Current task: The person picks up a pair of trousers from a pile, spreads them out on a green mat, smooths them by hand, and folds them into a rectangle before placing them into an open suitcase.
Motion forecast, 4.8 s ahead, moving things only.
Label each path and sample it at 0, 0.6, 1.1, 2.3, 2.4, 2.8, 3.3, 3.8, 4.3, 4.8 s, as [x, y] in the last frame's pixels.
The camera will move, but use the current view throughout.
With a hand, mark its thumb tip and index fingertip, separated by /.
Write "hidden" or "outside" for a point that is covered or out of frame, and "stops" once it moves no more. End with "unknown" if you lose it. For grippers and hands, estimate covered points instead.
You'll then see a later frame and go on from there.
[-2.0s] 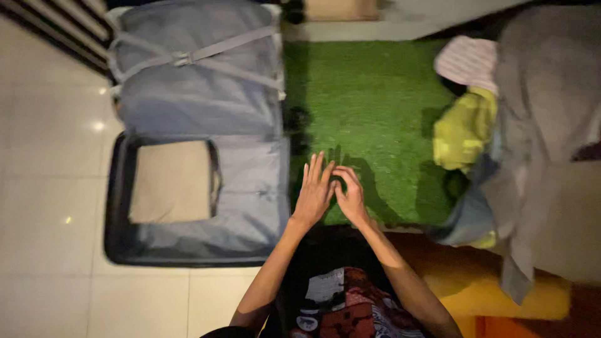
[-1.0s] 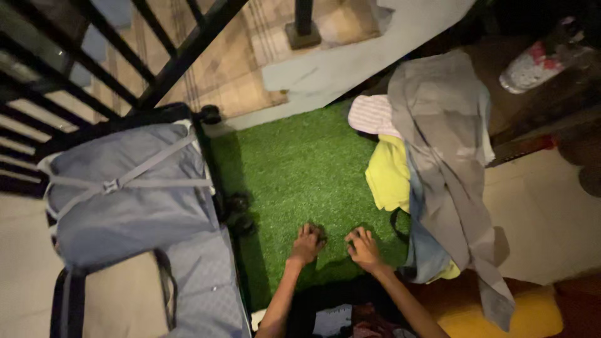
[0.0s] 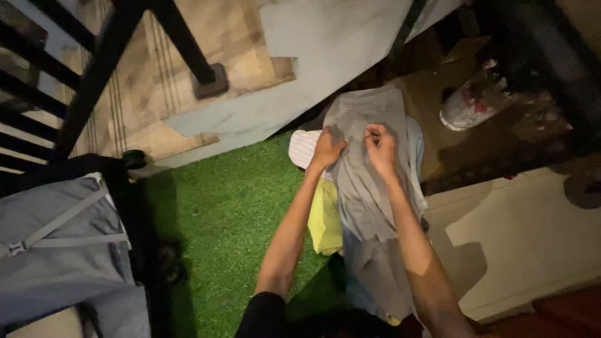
light grey trousers: [368, 188] [370, 194] [382, 182] [105, 207] [157, 220] [251, 244] [339, 213] [331, 211] [333, 206] [335, 218]
left hand: [344, 140]/[332, 126] [376, 158]/[378, 145] [319, 138]/[302, 124] outside [38, 307]/outside [266, 307]/[264, 296] [378, 306]/[377, 287] [255, 268]/[252, 260] [239, 277]/[237, 271] [233, 259]/[216, 257]
right hand: [367, 133]/[369, 128] [372, 128]/[378, 133] [425, 145]/[404, 134] unknown

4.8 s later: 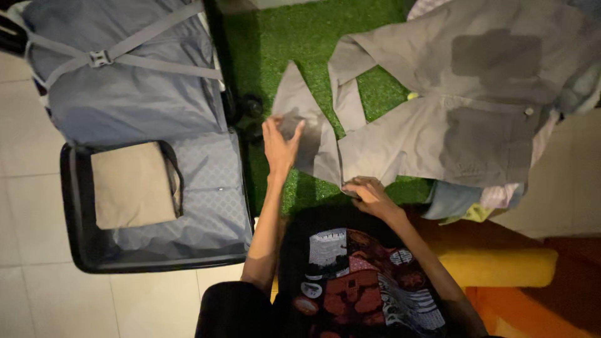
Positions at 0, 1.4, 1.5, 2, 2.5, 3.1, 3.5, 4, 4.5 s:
light grey trousers: [437, 105] [416, 121] [414, 121] [415, 124] [395, 122] [416, 119] stops
left hand: [302, 123]/[281, 118] [194, 169]/[190, 165] [193, 173]/[190, 167] [174, 173]/[180, 160] [165, 185]/[174, 171] [304, 161]/[305, 144] [350, 161]/[343, 139] [350, 157]/[342, 134] [349, 153]/[342, 130]
right hand: [354, 200]/[346, 187] [406, 182]/[417, 178] [408, 183]/[414, 181] [417, 178]/[415, 175] [423, 173]/[424, 171] [410, 177]/[411, 164] [373, 159]/[374, 139] [390, 154]/[400, 132] [415, 147]/[424, 124]

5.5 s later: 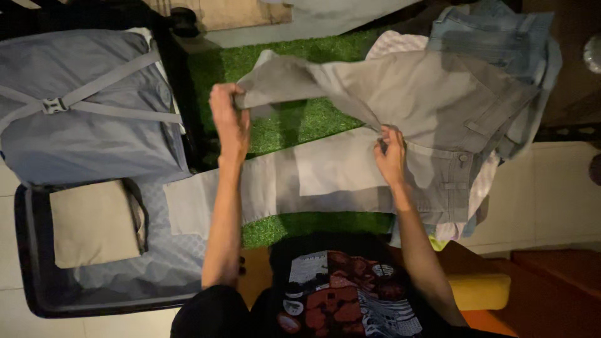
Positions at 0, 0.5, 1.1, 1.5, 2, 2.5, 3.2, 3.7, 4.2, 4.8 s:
light grey trousers: [376, 136] [359, 136] [354, 138] [348, 148] [351, 149] [344, 145] [344, 154] stops
left hand: [245, 108]/[239, 93] [232, 147]/[233, 127] [209, 127]/[209, 122] [229, 135]/[226, 129] [226, 114]/[214, 107] [85, 78]/[64, 75] [306, 115]/[309, 95] [303, 113]/[295, 87] [302, 114]/[296, 89] [264, 97]/[244, 74]
right hand: [378, 145]/[383, 129] [366, 141]/[369, 126] [358, 133]/[360, 126] [361, 146]/[362, 140] [363, 137]/[364, 136] [361, 129]/[361, 124] [323, 120]/[314, 98] [352, 107]/[368, 85] [349, 106]/[360, 83] [328, 110]/[335, 85]

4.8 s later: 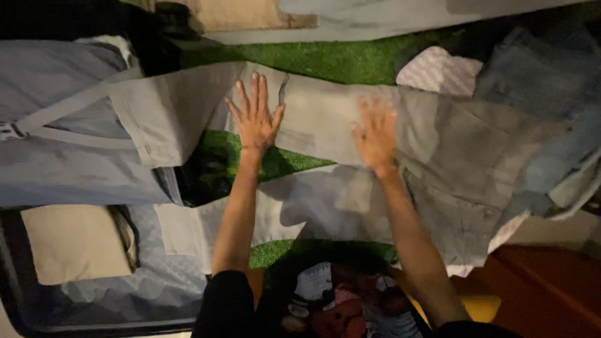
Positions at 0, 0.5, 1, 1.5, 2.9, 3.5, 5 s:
light grey trousers: [352, 164] [352, 164] [352, 164] [352, 164] [352, 164] [352, 164] [372, 156]
left hand: [282, 107]/[262, 80] [287, 104]/[267, 77] [292, 132]/[281, 110] [317, 217]/[313, 193] [285, 220]/[271, 197] [309, 221]/[302, 197] [128, 111]/[126, 100]
right hand: [351, 127]/[362, 101] [323, 139]/[322, 114] [358, 165]/[362, 144] [361, 213]/[366, 195] [395, 229]/[410, 212] [340, 223]/[345, 203] [527, 134]/[539, 125]

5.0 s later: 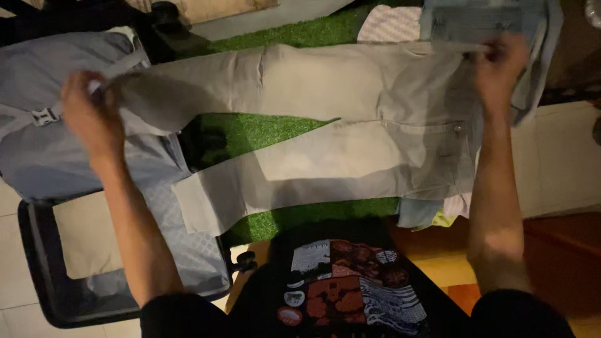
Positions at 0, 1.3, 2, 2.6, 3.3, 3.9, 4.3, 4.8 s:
light grey trousers: [347, 122] [344, 170] [347, 163] [359, 165] [333, 168] [324, 171] [327, 172] [324, 176]
left hand: [106, 102]/[102, 91] [150, 227]/[123, 232] [173, 240]/[144, 242] [286, 169]/[282, 157] [360, 195]/[369, 181] [350, 210]/[353, 203] [344, 140]/[344, 131] [349, 126]/[341, 123]
right hand: [479, 60]/[487, 46] [501, 169]/[507, 160] [474, 160]/[492, 152] [480, 166]/[506, 155] [469, 186]/[484, 185] [468, 195]/[475, 194] [456, 173]/[477, 157] [440, 171]/[445, 164]

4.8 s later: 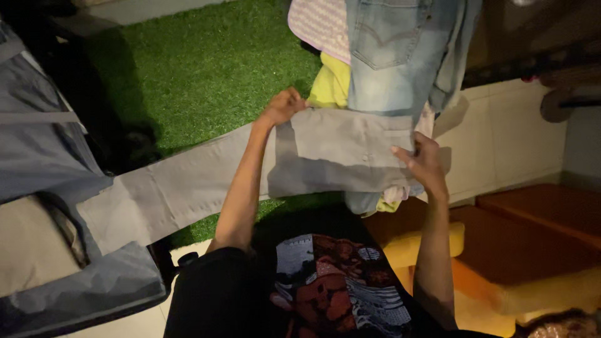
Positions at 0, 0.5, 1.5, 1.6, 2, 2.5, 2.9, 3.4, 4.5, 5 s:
light grey trousers: [282, 158] [296, 147] [302, 142] [297, 145] [260, 161] stops
left hand: [307, 104]/[299, 100] [315, 89]/[311, 86] [263, 149]/[244, 128] [259, 150]/[239, 129] [259, 163]/[250, 140] [215, 175]/[192, 158] [236, 167]/[226, 147] [232, 166]/[215, 147] [228, 168]/[216, 149] [212, 174]/[190, 156]
right hand: [395, 149]/[400, 142] [432, 129]/[440, 125] [441, 122]/[459, 110] [439, 122]/[457, 110] [311, 157]/[309, 136] [273, 160]/[273, 135] [251, 159]/[239, 142] [299, 145]/[301, 121] [244, 167]/[240, 145] [283, 150]/[284, 127]

